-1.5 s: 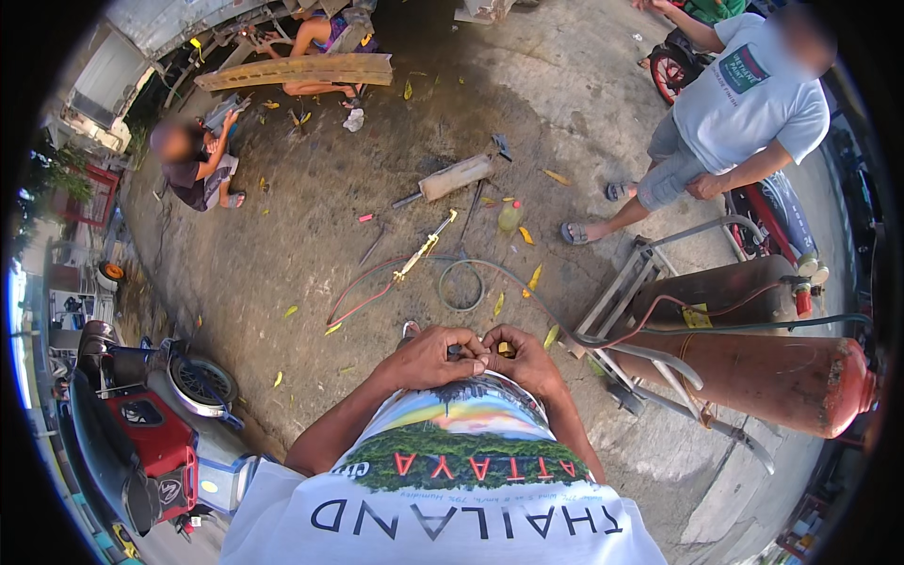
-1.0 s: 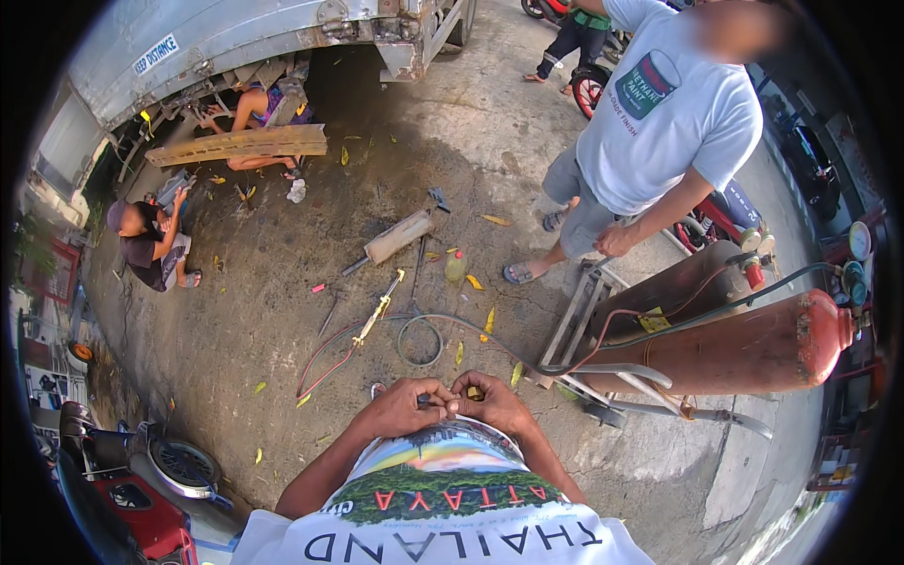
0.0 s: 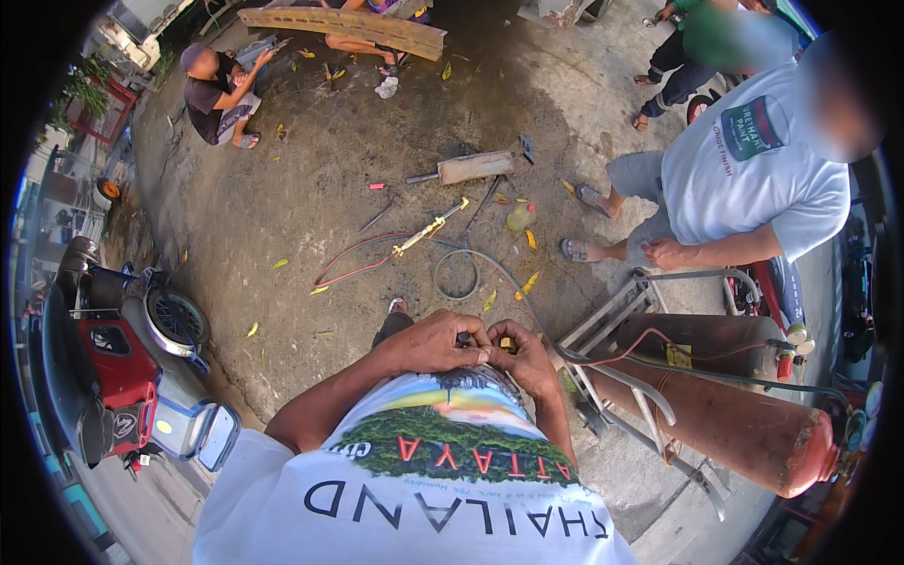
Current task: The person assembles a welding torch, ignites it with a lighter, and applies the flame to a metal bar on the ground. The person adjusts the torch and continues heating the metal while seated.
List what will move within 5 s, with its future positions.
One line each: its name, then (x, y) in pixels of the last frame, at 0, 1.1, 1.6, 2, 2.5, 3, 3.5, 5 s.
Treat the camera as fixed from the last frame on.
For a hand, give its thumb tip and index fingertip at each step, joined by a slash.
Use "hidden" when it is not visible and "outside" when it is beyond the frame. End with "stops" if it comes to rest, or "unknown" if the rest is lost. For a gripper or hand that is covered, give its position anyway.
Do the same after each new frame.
brass nozzle nut: (506, 342) (498, 339) (571, 254) (618, 192) (597, 162) (574, 134) (563, 151) hidden
dark tapered torch nozzle: hidden hidden hidden hidden (653, 105) (589, 105) (568, 132) hidden
dark metal torch nozzle: (466, 339) (455, 334) (449, 327) (413, 311) (371, 230) (413, 173) (477, 170) (431, 170)
left hand: (484, 362)/(480, 351) (474, 353)/(471, 347) (466, 343)/(470, 338) (431, 323)/(436, 319) (388, 241)/(394, 239) (428, 183)/(434, 185) (500, 179)/(501, 178) (445, 169)/(447, 172)
right hand: (480, 351)/(486, 341) (470, 348)/(479, 336) (512, 306)/(505, 312) (629, 161)/(607, 160) (653, 107)/(637, 106) (588, 107)/(575, 100) (565, 132)/(559, 126) (446, 209)/(450, 217)

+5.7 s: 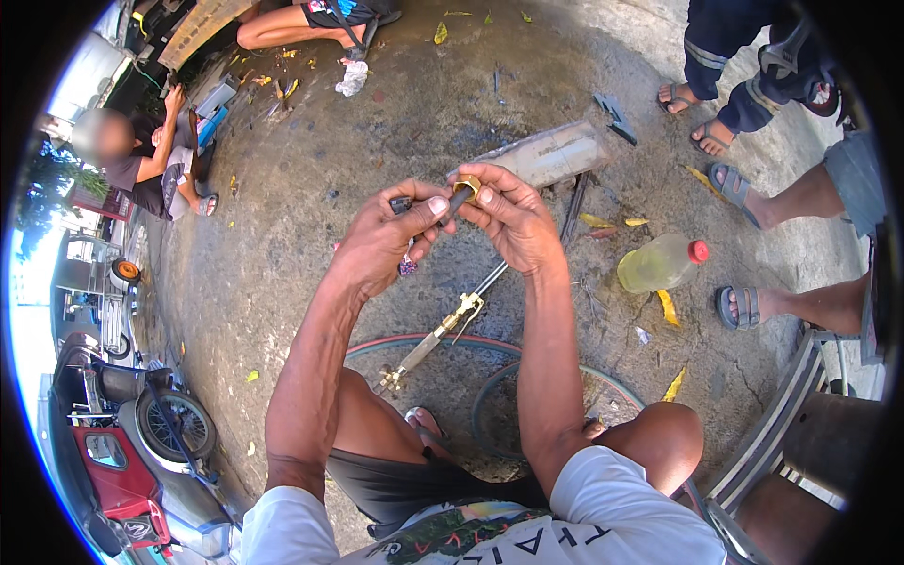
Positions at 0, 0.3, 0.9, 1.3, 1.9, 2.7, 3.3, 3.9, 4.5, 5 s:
brass cutting torch: (463, 309) (463, 309) (463, 309) (463, 309) (463, 309) (459, 299) (384, 307) (382, 311) (398, 348) (419, 334)
brass nozzle nut: (468, 184) (452, 203) (461, 223) (460, 222) (432, 199) (422, 200) (340, 178) (351, 180) (332, 168) (341, 174)
dark tapered torch nozzle: (455, 203) (468, 191) (461, 223) (460, 222) (415, 203) (353, 188) (308, 179) (313, 193) (282, 186) (294, 193)
dark metal torch nozzle: (401, 205) (401, 207) (425, 231) (433, 237) hidden hidden hidden (298, 213) (259, 216) (274, 217)
purple patterned lighter: (407, 261) hidden hidden hidden hidden (402, 233) (329, 238) (336, 262) (309, 280) (312, 287)
red and green gas hoses: (490, 342) (490, 342) (490, 342) (490, 342) (490, 342) (490, 342) (413, 348) (385, 369) (402, 386) (418, 382)
left hand: (445, 200)/(447, 202) (442, 193)/(437, 203) (478, 238)/(456, 213) (476, 234)/(455, 213) (447, 205)/(429, 191) (416, 182)/(423, 190) (319, 173)/(324, 178) (337, 186)/(321, 175) (318, 183)/(318, 155) (333, 196)/(326, 172)
right hand: (478, 191)/(467, 169) (464, 205)/(454, 180) (477, 213)/(461, 201) (481, 204)/(458, 200) (444, 209)/(427, 236) (470, 261)/(477, 272) (390, 225)/(380, 237) (378, 220)/(379, 222) (389, 237)/(411, 219) (397, 234)/(414, 210)

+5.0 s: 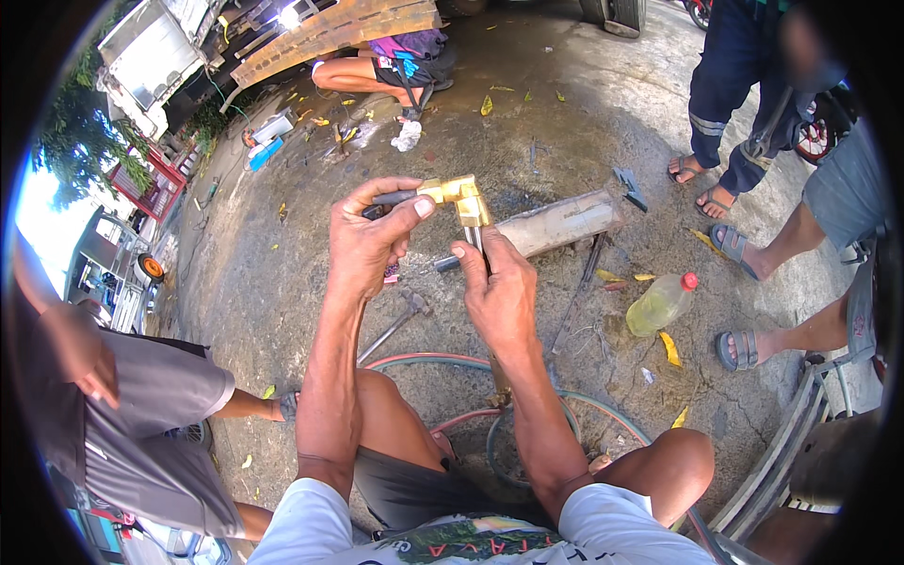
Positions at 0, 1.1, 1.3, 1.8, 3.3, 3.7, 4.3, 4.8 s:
brass cutting torch: (484, 290) (490, 296) (489, 289) (492, 290) (491, 289) (492, 288) (493, 286) (503, 277)
brass nozzle nut: (431, 192) (437, 201) (437, 200) (439, 202) (440, 197) (438, 203) (440, 200) (466, 196)
dark tapered torch nozzle: (394, 198) (404, 212) (405, 210) (407, 212) (404, 208) (404, 218) (405, 215) (430, 213)
dark metal torch nozzle: (374, 212) hidden hidden hidden (386, 221) (382, 220) (402, 227) (419, 233)
purple patterned lighter: (391, 271) hidden hidden hidden (408, 267) (420, 268) (437, 271) (453, 274)
left hand: (425, 204)/(417, 189) (450, 218)/(433, 197) (448, 215)/(432, 187) (454, 214)/(437, 189) (445, 214)/(431, 192) (448, 227)/(432, 191) (452, 222)/(433, 188) (475, 220)/(443, 177)
right hand: (461, 245)/(473, 232) (464, 251)/(476, 247) (463, 244)/(476, 241) (464, 245)/(477, 244) (463, 248)/(476, 248) (463, 248)/(474, 245) (464, 247)/(476, 248) (479, 242)/(482, 241)

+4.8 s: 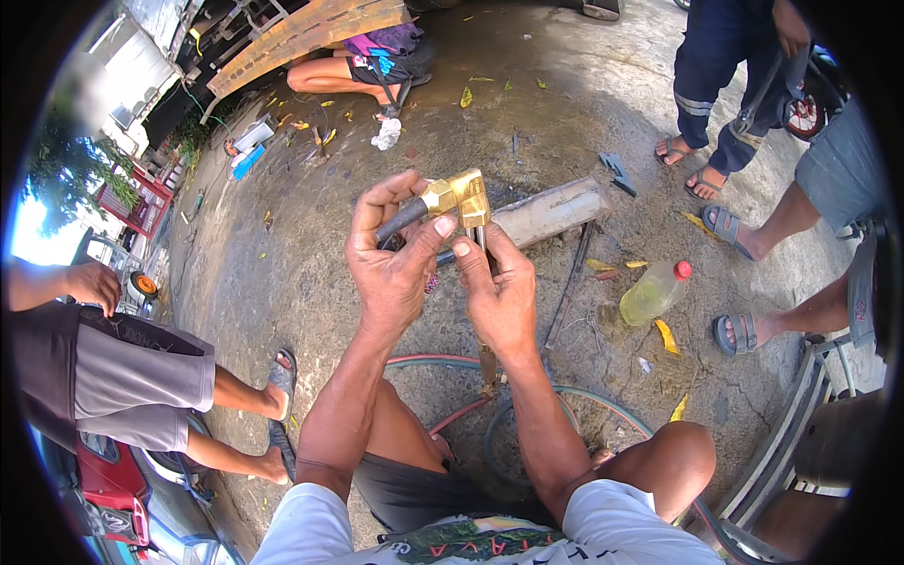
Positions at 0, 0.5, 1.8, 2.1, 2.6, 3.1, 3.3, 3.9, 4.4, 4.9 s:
brass nozzle nut: (438, 198) (439, 198) (431, 203) (427, 205) (426, 203) (437, 203) (427, 206) (437, 202) (430, 204) (424, 210)
dark tapered torch nozzle: (401, 219) (399, 216) (393, 225) (387, 227) (384, 225) (396, 226) (387, 228) (397, 224) (388, 229) (380, 234)
left hand: (448, 224)/(414, 179) (446, 223)/(427, 181) (452, 227)/(409, 178) (455, 229)/(409, 170) (445, 230)/(401, 167) (450, 235)/(394, 163) (454, 240)/(392, 162) (452, 235)/(386, 158) (464, 243)/(400, 160) (461, 237)/(402, 166)

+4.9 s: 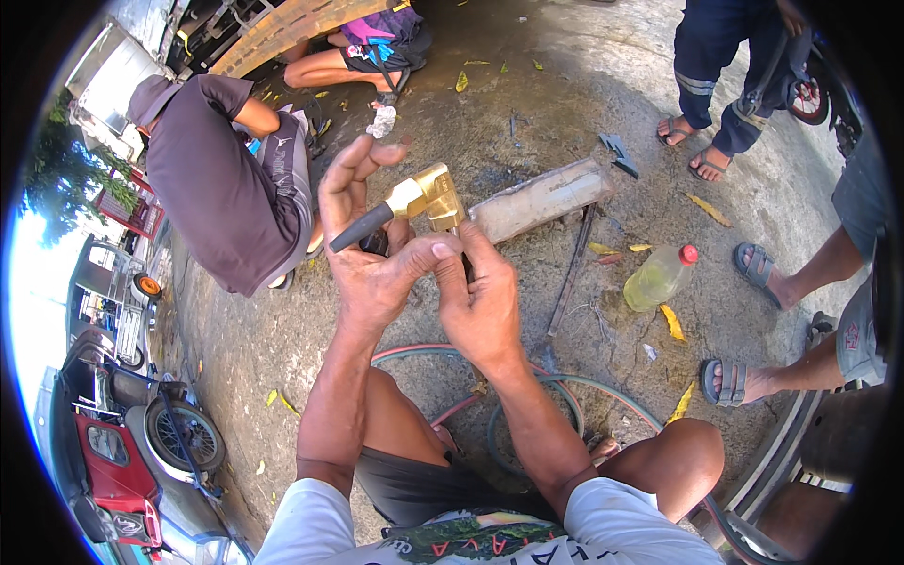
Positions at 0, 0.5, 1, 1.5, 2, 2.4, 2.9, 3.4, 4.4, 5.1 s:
brass cutting torch: (463, 271) (462, 273) (465, 266) (454, 269) (459, 302) (424, 326) (431, 305) (452, 284) (438, 296) (400, 286)
brass nozzle nut: (407, 199) (406, 198) (418, 190) (401, 189) (434, 195) (391, 287) (414, 251) (439, 240) (494, 218) (410, 229)
dark tapered torch nozzle: (362, 226) (362, 228) (375, 218) (357, 227) (421, 241) (419, 330) (444, 282) (472, 268) (535, 237) (427, 260)
large steel wrench: (767, 76) (767, 76) (767, 76) (767, 76) (767, 76) (767, 76) (767, 76) (767, 76) (746, 53) (482, 111)
red and green gas hoses: (452, 347) (452, 349) (454, 348) (454, 352) (569, 373) (545, 366) (533, 367) (558, 383) (514, 365) (464, 365)
left hand: (447, 226)/(383, 154) (443, 222)/(385, 162) (445, 208)/(412, 169) (425, 199)/(413, 179) (424, 244)/(413, 181) (448, 283)/(450, 231) (451, 254)/(435, 246) (481, 216)/(474, 210) (495, 240)/(489, 221) (360, 209)/(434, 230)
right hand: (436, 245)/(436, 227) (437, 246)/(442, 243) (440, 240)/(447, 245) (418, 236)/(419, 230) (449, 236)/(422, 249) (418, 267)/(394, 302) (472, 224)/(478, 225) (461, 215)/(497, 198) (748, 60)/(734, 48) (586, 145)/(649, 148)

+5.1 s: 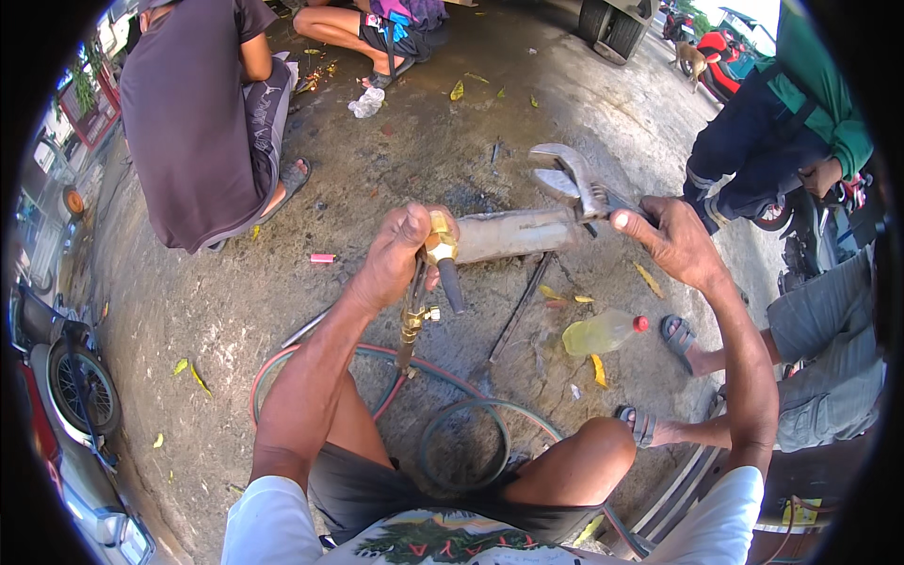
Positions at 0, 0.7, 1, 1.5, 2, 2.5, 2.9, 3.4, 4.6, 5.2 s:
brass cutting torch: (415, 304) (409, 311) (408, 316) (415, 315) (413, 322) (408, 325) (403, 329) (383, 326) (387, 331) (392, 354)
brass nozzle nut: (442, 249) (444, 257) (446, 259) (460, 268) (458, 282) (450, 286) (448, 288) (421, 282) (415, 293) hidden
dark tapered torch nozzle: (452, 285) (453, 292) (454, 294) (470, 302) (469, 315) (460, 324) (456, 325) (427, 322) (419, 325) (415, 364)
large steel wrench: (614, 202) (542, 241) (525, 254) (531, 265) (550, 273) (543, 281) (539, 289) (518, 289) (506, 295) (513, 338)
red and green gas hoses: (473, 394) (461, 402) (460, 403) (464, 403) (467, 400) (468, 396) (467, 396) (464, 395) (462, 400) (494, 401)
left hand: (410, 215)/(452, 251) (420, 195)/(450, 258) (427, 198)/(459, 248) (463, 241)/(476, 217) (460, 250)/(471, 236) (452, 212)/(472, 251) (451, 217)/(465, 261) (430, 208)/(443, 252) (426, 207)/(426, 266) (456, 235)/(444, 286)
right hand: (614, 225)/(649, 238) (590, 267)/(608, 240) (585, 267)/(608, 242) (557, 282)/(588, 257) (618, 289)/(655, 274) (601, 308)/(644, 301) (591, 318)/(636, 317) (565, 321)/(601, 323) (571, 317)/(614, 311) (559, 370)/(590, 363)

